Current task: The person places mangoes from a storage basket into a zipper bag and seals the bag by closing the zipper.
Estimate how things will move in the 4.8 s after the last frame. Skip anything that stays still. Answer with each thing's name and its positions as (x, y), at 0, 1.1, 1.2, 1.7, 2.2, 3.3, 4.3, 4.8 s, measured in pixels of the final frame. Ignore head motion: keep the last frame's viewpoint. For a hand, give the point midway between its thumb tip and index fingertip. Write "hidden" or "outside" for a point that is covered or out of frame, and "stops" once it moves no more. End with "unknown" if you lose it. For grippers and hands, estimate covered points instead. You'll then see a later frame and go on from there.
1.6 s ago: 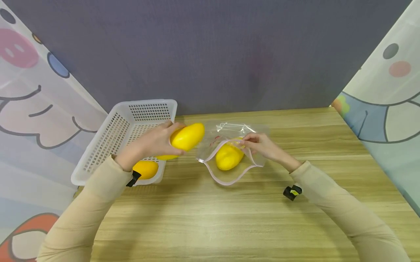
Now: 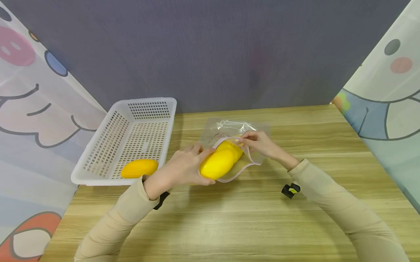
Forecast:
yellow mango: (213, 166) (224, 172) (224, 172) (228, 173) (233, 170) (232, 170) (230, 168) (231, 166)
yellow mango: (230, 151) (230, 151) (230, 151) (230, 151) (230, 151) (226, 147) stops
left hand: (214, 168) (222, 175) (223, 176) (227, 176) (234, 175) (231, 180) (222, 180) (230, 177)

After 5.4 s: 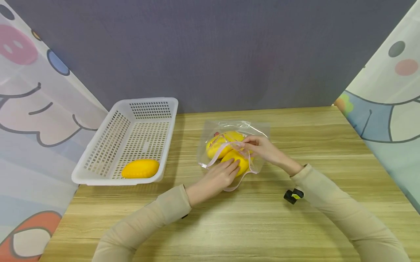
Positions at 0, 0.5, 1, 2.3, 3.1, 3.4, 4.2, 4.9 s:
left hand: (235, 172) (238, 168) (238, 168) (175, 158) (146, 161) (144, 164) (142, 168) (142, 173)

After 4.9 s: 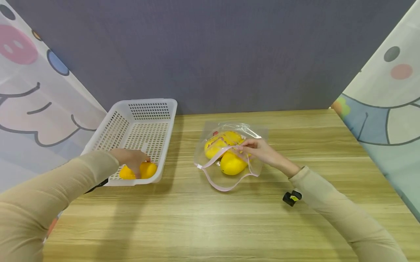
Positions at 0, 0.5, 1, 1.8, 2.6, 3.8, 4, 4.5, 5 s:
orange-yellow mango: (138, 170) (139, 168) (138, 162) (139, 155) (151, 148) (202, 171) (207, 175) (215, 179) (221, 180)
left hand: (140, 174) (143, 170) (141, 164) (143, 156) (154, 150) (204, 177) (209, 179) (216, 182) (221, 184)

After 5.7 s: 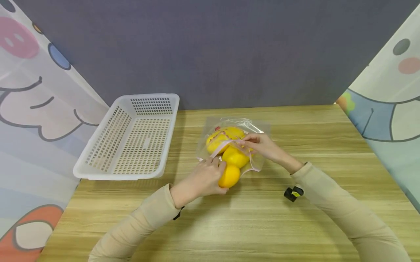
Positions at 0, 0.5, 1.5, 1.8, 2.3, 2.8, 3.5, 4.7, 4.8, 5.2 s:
yellow mango: (236, 156) (237, 155) (241, 145) (242, 142) (243, 140) (244, 138) (246, 135) stops
orange-yellow mango: (226, 176) (230, 175) (236, 169) (235, 168) (230, 167) (229, 164) (230, 161) (235, 160) stops
left hand: (226, 181) (230, 178) (239, 173) (239, 172) (240, 174) (237, 171) (233, 169) (208, 170) (207, 171) (203, 172)
right hand: (241, 144) (241, 144) (241, 148) (241, 148) (241, 148) (241, 148) (243, 147) (251, 153) (251, 154) (252, 160)

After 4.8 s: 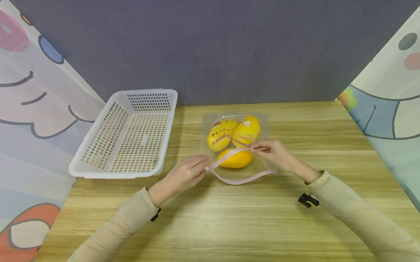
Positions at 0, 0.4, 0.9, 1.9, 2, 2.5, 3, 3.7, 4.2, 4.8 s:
left hand: (207, 169) (202, 171) (198, 174) (195, 176) (195, 176) (194, 175) (194, 174) (195, 172) stops
right hand: (252, 152) (253, 157) (251, 165) (224, 173) (219, 173) (207, 175) (201, 175) (199, 173) (206, 174) (219, 174)

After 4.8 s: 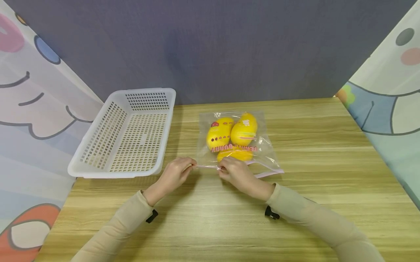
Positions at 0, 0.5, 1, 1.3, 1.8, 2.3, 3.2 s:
right hand: (218, 172) (229, 173) (237, 173) (246, 174) (259, 174) (271, 173) (279, 175)

